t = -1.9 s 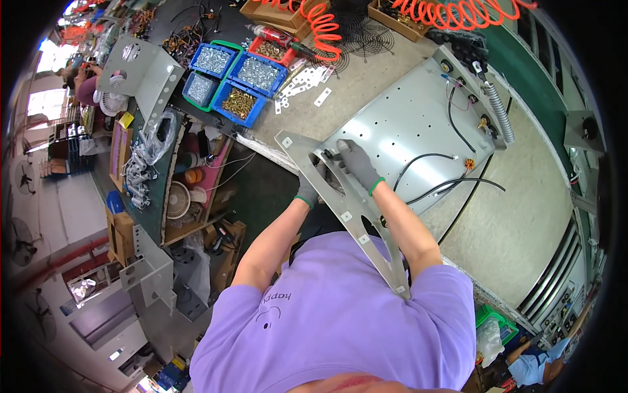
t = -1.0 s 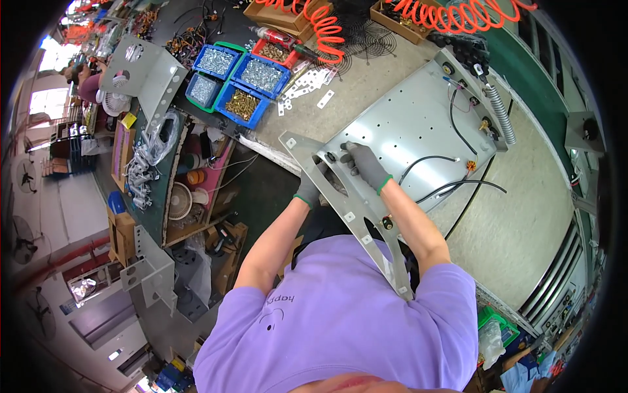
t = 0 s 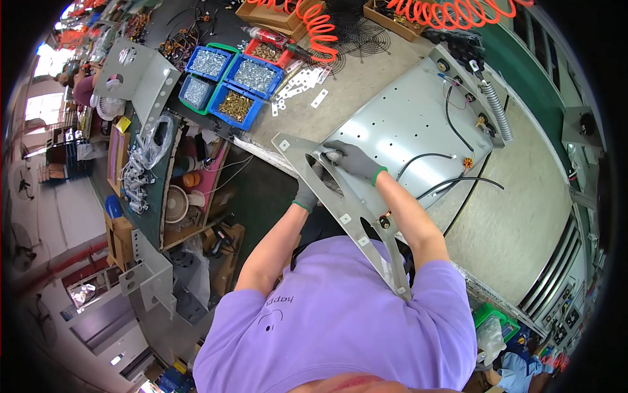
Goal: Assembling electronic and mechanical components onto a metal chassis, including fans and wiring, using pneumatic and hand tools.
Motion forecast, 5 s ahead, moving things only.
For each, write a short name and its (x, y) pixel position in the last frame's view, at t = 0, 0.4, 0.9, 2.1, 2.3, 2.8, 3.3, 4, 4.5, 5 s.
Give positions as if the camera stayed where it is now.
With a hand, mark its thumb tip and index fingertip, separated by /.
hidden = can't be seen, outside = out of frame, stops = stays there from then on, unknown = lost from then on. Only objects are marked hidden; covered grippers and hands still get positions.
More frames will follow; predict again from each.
small white glue bottle: hidden hidden (466, 321) (469, 298) (455, 229) (357, 166) (353, 166) (444, 222) (457, 327) (462, 325)
left hand: (320, 154)/(327, 154) (321, 156)/(329, 157) (324, 174)/(333, 177) (315, 156)/(327, 154) (322, 159)/(322, 152) (284, 172)/(284, 168) (289, 179)/(290, 175) (274, 148)/(272, 133) (286, 143)/(290, 126) (293, 144)/(299, 129)
right hand: (333, 157)/(329, 150) (327, 157)/(324, 153) (325, 161)/(326, 155) (464, 292)/(464, 290) (442, 229)/(447, 220) (357, 172)/(358, 159) (359, 174)/(353, 162) (428, 221)/(433, 214) (454, 322)/(454, 327) (437, 300)/(441, 298)

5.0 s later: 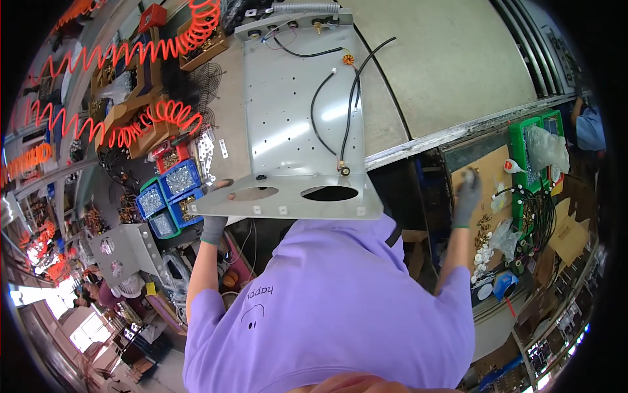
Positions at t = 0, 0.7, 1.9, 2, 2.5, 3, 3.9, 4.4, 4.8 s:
grey metal chassis: (302, 123) (295, 136) (433, 210) (433, 210) (433, 210) (433, 210) hidden hidden hidden
long steel bolt: hidden hidden hidden hidden (489, 277) (476, 277) (481, 240) (484, 236) (477, 245)
thin translucent washer: hidden hidden hidden hidden hidden hidden (490, 185) (495, 226) (490, 239)
left hand: (232, 195)/(227, 182) (250, 192)/(248, 183) (471, 183)/(476, 170) (482, 214)/(487, 203) (487, 230)/(487, 226) (487, 200)/(491, 198) (488, 188)/(490, 184) (494, 228)/(493, 226) (489, 239)/(491, 236)
right hand: (467, 174)/(469, 169) (406, 199)/(420, 192) (486, 267)/(484, 269) (480, 263)/(479, 265) (486, 277)/(485, 273) (479, 271)/(480, 267) (471, 252)/(471, 245) (475, 246)/(472, 238) (464, 255)/(463, 250)

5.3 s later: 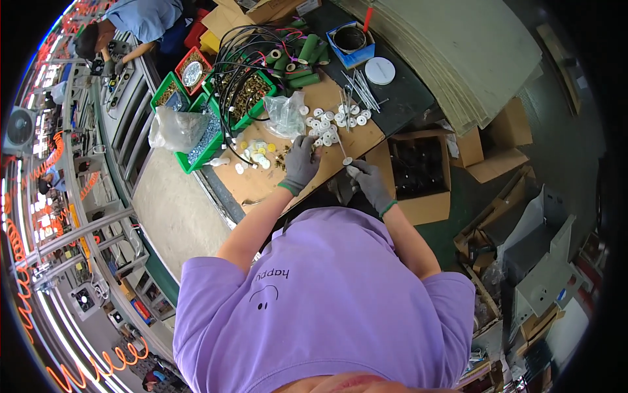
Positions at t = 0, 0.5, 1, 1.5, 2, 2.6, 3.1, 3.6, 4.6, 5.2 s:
long steel bolt: (342, 148) (339, 152) (331, 145) (358, 134) (347, 121) (312, 119) hidden hidden hidden hidden
white ceramic end cap: (318, 142) (326, 138) (339, 153) (361, 148) (351, 134) (325, 135) (317, 148) (317, 160) (377, 129) (400, 152)
green tubular resistor with cable: hidden hidden hidden (294, 73) (275, 61) (276, 102) (300, 139) (305, 152) (366, 104) (388, 128)
left hand: (318, 148)/(315, 139) (324, 140)/(327, 139) (341, 154)/(338, 155) (299, 75)/(292, 65) (271, 66)/(272, 63) (262, 102)/(272, 93) (296, 154)/(311, 147) (294, 173)/(309, 167) (355, 190)/(356, 183) (298, 173)/(295, 170)
right hand: (349, 168)/(344, 167) (353, 170)/(350, 166) (349, 159)/(346, 147) (363, 153)/(360, 143) (353, 139)/(349, 129) (328, 137)/(323, 132) (322, 148)/(320, 133) (320, 149)/(301, 144) (388, 99)/(367, 107) (406, 120)/(386, 129)

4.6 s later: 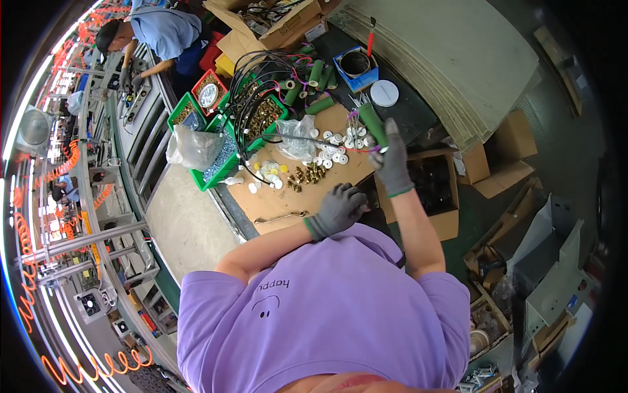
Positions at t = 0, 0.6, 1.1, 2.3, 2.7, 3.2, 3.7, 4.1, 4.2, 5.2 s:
white ceramic end cap: (384, 149) (405, 170) hidden hidden hidden hidden hidden hidden hidden hidden
green tubular resistor with cable: (373, 126) (394, 148) (557, 152) (358, 177) (350, 178) (347, 178) (343, 180) (340, 188) (337, 188) (310, 191)
white ceramic end cap: hidden hidden hidden (325, 155) (327, 164) (321, 162) (327, 173) (324, 181) (322, 181) (294, 190)
thin yellow washer: hidden hidden hidden (282, 167) (282, 167) (282, 167) (282, 167) (279, 175) (278, 176) (271, 197)
left hand: (363, 207)/(364, 201) (310, 192)/(307, 190) (294, 164)/(291, 160) (320, 155)/(325, 155) (323, 160)/(330, 159) (320, 161)/(322, 159) (320, 169)/(326, 168) (289, 172)/(286, 160) (286, 172)/(283, 160) (267, 194)/(272, 192)
right hand: (393, 120)/(375, 128) (410, 140)/(392, 149) (571, 169)/(551, 125) (367, 172)/(359, 176) (359, 172)/(352, 175) (357, 171)/(350, 175) (354, 172)/(345, 178) (349, 181)/(341, 187) (347, 181)/(339, 187) (317, 180)/(310, 189)

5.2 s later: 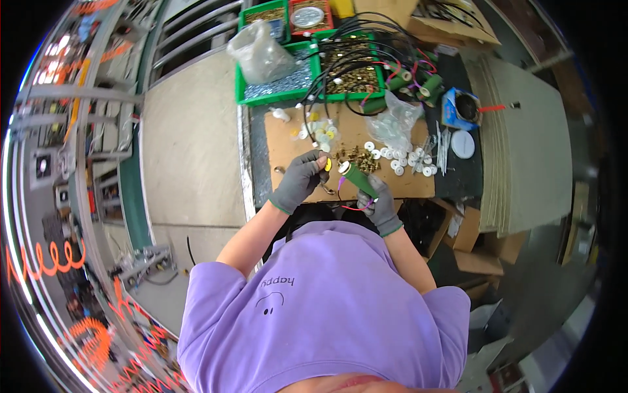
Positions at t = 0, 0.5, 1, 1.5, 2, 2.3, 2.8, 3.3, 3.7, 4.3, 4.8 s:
grey metal chassis: (157, 285) (157, 285) (157, 285) (157, 285) (157, 285) (157, 285) (197, 310) (202, 307) (202, 306) (205, 306) (207, 304)
green tubular resistor with cable: (359, 180) (319, 202) (234, 253) (157, 269) (74, 213) (170, 271) (218, 313) (219, 313) (222, 318) stops
white ceramic end cap: (344, 168) (301, 200) (223, 256) (153, 272) (69, 221) (169, 281) (220, 323) (222, 322) (222, 328) stops
thin yellow washer: (328, 164) (285, 204) (209, 277) (145, 297) (70, 251) (167, 287) hidden hidden hidden hidden hidden
left hand: (322, 158)/(328, 159) (281, 198)/(289, 194) (201, 290)/(205, 266) (150, 309)/(138, 293) (76, 264)/(82, 253) (150, 325)/(144, 322) (226, 346)/(224, 341) (224, 339)/(224, 332) (224, 337)/(224, 331) (228, 332)/(225, 329) (232, 331)/(230, 328)
right hand: (373, 175)/(359, 177) (328, 191)/(315, 201) (230, 242)/(227, 252) (142, 258)/(154, 271) (63, 205)/(79, 224) (161, 265)/(172, 274) (209, 310)/(219, 313) (212, 311)/(221, 310) (225, 318)/(217, 317) (218, 309)/(221, 310) (226, 313)/(219, 314)

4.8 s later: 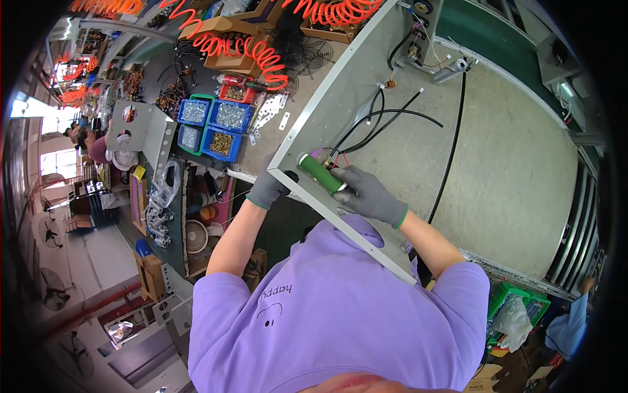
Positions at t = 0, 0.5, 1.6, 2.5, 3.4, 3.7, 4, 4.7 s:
grey metal chassis: (339, 120) (337, 120) (340, 123) (347, 120) (350, 118) (355, 121) (360, 121) (387, 130)
white ceramic end cap: (341, 188) (340, 186) (340, 190) (342, 189) (341, 189) (342, 190) (345, 189) (353, 194)
green tubular resistor with cable: (321, 173) (320, 171) (321, 174) (322, 173) (322, 173) (323, 175) (327, 174) (342, 185)
left hand: (291, 161)/(295, 153) (287, 155)/(293, 149) (288, 157)/(295, 152) (294, 159)/(299, 149) (293, 156)/(303, 149) (289, 154)/(299, 154) (233, 146)/(233, 146) (236, 118)/(234, 120)
right hand: (339, 197)/(334, 171) (350, 178)/(346, 179) (343, 192)/(339, 191) (336, 189)/(343, 188) (342, 192)/(335, 169) (343, 194)/(336, 173) (345, 191)/(340, 172) (352, 196)/(349, 178)

